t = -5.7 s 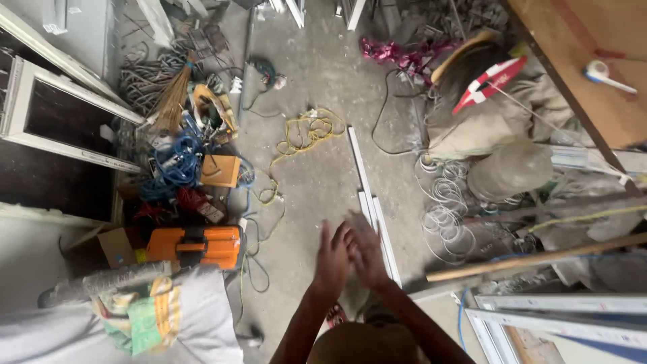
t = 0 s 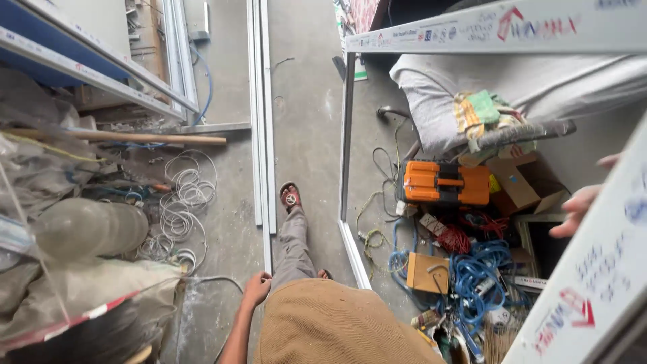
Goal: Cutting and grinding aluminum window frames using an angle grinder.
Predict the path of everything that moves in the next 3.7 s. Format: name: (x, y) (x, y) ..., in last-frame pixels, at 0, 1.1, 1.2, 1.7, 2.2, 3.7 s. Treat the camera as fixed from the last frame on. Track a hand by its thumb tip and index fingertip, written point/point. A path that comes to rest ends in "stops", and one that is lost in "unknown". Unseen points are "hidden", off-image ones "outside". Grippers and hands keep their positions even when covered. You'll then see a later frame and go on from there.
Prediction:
white window frame with printed tape: (591, 253) outside outside outside outside outside
gray angle grinder with red disc: hidden outside outside outside outside (409, 2)
left hand: (270, 279)/(269, 278) (280, 175)/(275, 181) (282, 148)/(278, 154) (294, 53)/(291, 59) (258, 5)/(256, 14) outside/(318, 1)
right hand: outside/(593, 191) (460, 39)/(439, 74) (452, 17)/(427, 56) outside outside outside/(412, 5)

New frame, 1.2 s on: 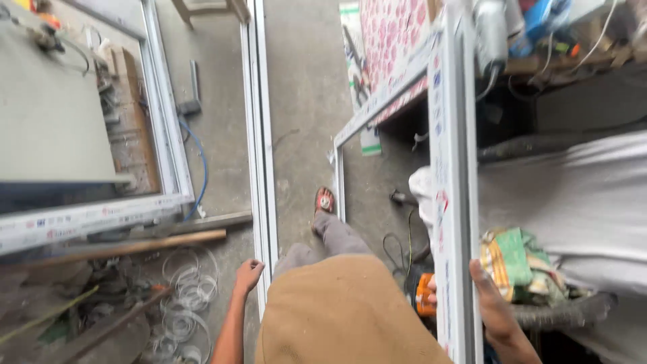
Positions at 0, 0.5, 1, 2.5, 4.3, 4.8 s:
white window frame with printed tape: (453, 192) (443, 80) outside outside outside outside
gray angle grinder with red disc: (491, 35) (491, 35) (491, 35) (429, 129) (483, 117) (484, 147)
left hand: (265, 265)/(260, 266) (290, 163)/(286, 165) (256, 89)/(253, 94) (327, 94)/(326, 97) unknown
right hand: (478, 265)/(441, 271) (464, 134)/(432, 153) outside (415, 127)/(431, 137) (509, 110)/(475, 95) unknown

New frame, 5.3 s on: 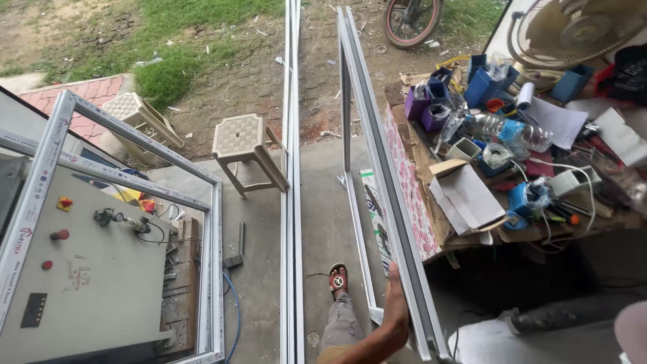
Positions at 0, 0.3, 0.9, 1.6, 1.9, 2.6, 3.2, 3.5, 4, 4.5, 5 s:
white window frame with printed tape: (384, 187) (391, 200) (406, 212) (413, 218) (411, 218) (412, 212) (413, 214) (412, 214) (412, 220) stops
left hand: (389, 265)/(410, 268) (390, 255)/(412, 271) (399, 256)/(422, 274) (406, 260)/(429, 280) stops

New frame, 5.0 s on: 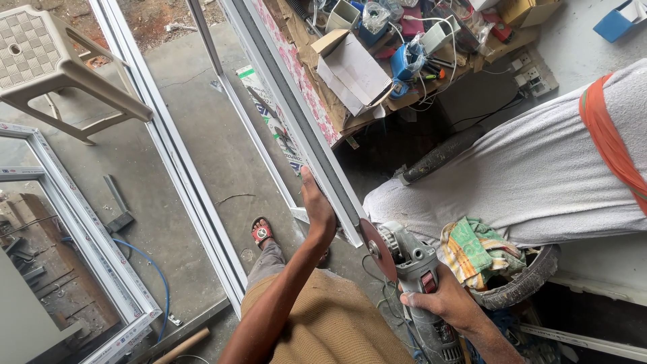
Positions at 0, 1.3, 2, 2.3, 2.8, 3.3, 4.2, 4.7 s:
white window frame with printed tape: (295, 121) (297, 120) (304, 116) (305, 115) (310, 110) (319, 86) (314, 24) (325, 44)
gray angle grinder with red disc: (419, 276) (418, 291) (417, 285) (417, 284) (423, 292) (445, 295) (436, 282) (430, 307)
left hand: (302, 171)/(333, 179) (308, 171)/(336, 180) (311, 170)/(340, 182) (313, 169)/(341, 181) (317, 165)/(344, 173) (333, 145)/(357, 155) (370, 141)/(366, 143) (371, 147)/(367, 156)
right hand: (406, 299)/(417, 273) (408, 315)/(413, 290) (405, 307)/(410, 280) (406, 305)/(412, 280) (410, 312)/(416, 288) (430, 319)/(470, 299) (420, 304)/(464, 304) (410, 326)/(455, 327)

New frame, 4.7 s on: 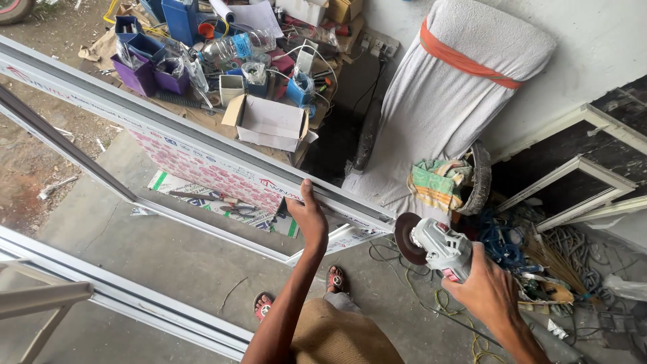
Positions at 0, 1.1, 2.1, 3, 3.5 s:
white window frame with printed tape: (207, 142) (236, 172) (246, 173) stops
gray angle grinder with red disc: (445, 251) (445, 270) (422, 307) (431, 313) (493, 306)
left hand: (304, 181)/(307, 189) (313, 200)/(316, 208) (312, 199)/(312, 206) (323, 200)/(321, 203) (330, 206)/(327, 209)
right hand: (445, 277)/(472, 248) (446, 296)/(477, 266) (408, 300)/(411, 293) (414, 313)/(416, 306) (491, 310)/(469, 290)

